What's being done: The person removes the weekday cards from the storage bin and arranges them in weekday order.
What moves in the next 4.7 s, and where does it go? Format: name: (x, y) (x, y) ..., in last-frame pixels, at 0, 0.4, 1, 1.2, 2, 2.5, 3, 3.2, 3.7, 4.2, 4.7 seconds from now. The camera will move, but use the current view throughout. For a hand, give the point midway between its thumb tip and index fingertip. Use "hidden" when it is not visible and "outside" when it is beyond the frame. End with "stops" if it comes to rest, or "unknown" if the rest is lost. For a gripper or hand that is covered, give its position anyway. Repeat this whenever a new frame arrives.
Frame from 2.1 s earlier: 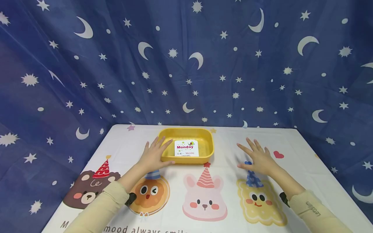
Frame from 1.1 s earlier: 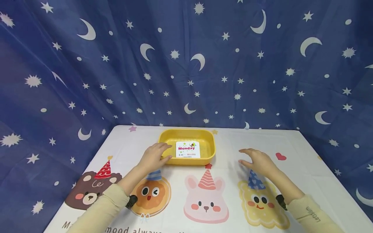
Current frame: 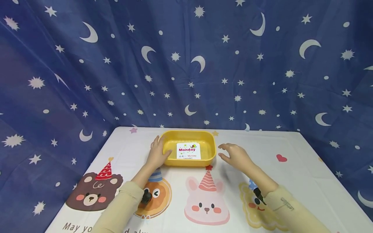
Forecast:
right hand: (218, 152) (211, 151) (198, 143) (194, 142) (186, 145) (188, 147) (189, 147) (188, 147) (186, 145) (188, 141) (190, 138)

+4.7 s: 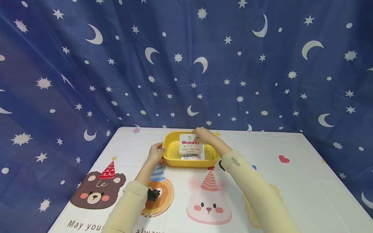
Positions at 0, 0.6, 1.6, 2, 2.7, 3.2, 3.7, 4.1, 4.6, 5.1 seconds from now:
Monday card: (191, 144) (199, 140) (227, 144) (236, 150) (241, 149) (235, 144) (231, 144) stops
right hand: (192, 138) (202, 135) (232, 139) (242, 144) (249, 143) (243, 139) (241, 142) stops

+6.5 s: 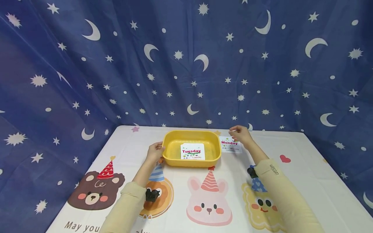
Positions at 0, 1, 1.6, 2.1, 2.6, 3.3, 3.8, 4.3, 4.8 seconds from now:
right hand: (229, 131) (202, 127) (187, 133) (184, 143) (190, 148) (193, 150) (191, 146) stops

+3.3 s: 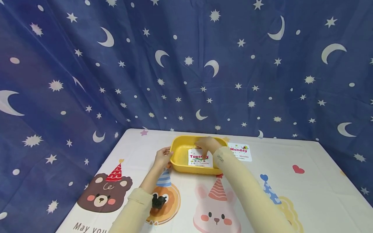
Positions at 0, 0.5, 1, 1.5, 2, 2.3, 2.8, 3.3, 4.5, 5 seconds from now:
Tuesday card: (200, 158) (200, 156) (200, 156) (200, 156) (200, 156) (200, 155) (206, 150) (217, 154) (250, 176) (261, 177)
right hand: (201, 155) (199, 151) (199, 149) (199, 149) (203, 151) (203, 150) (210, 142) (223, 146) (255, 165) (269, 170)

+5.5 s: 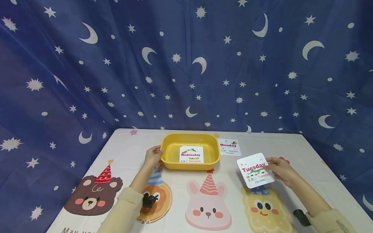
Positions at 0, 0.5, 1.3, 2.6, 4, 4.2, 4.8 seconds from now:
Tuesday card: (256, 170) (261, 162) (257, 147) (254, 148) stops
right hand: (263, 164) (270, 157) (268, 148) (264, 151) stops

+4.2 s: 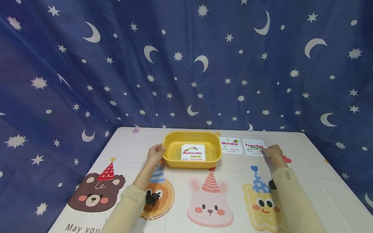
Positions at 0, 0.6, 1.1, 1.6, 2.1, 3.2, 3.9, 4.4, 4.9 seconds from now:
right hand: (266, 150) (268, 151) (267, 144) (251, 139) (233, 135) (203, 130) (190, 141) (191, 147) (192, 149)

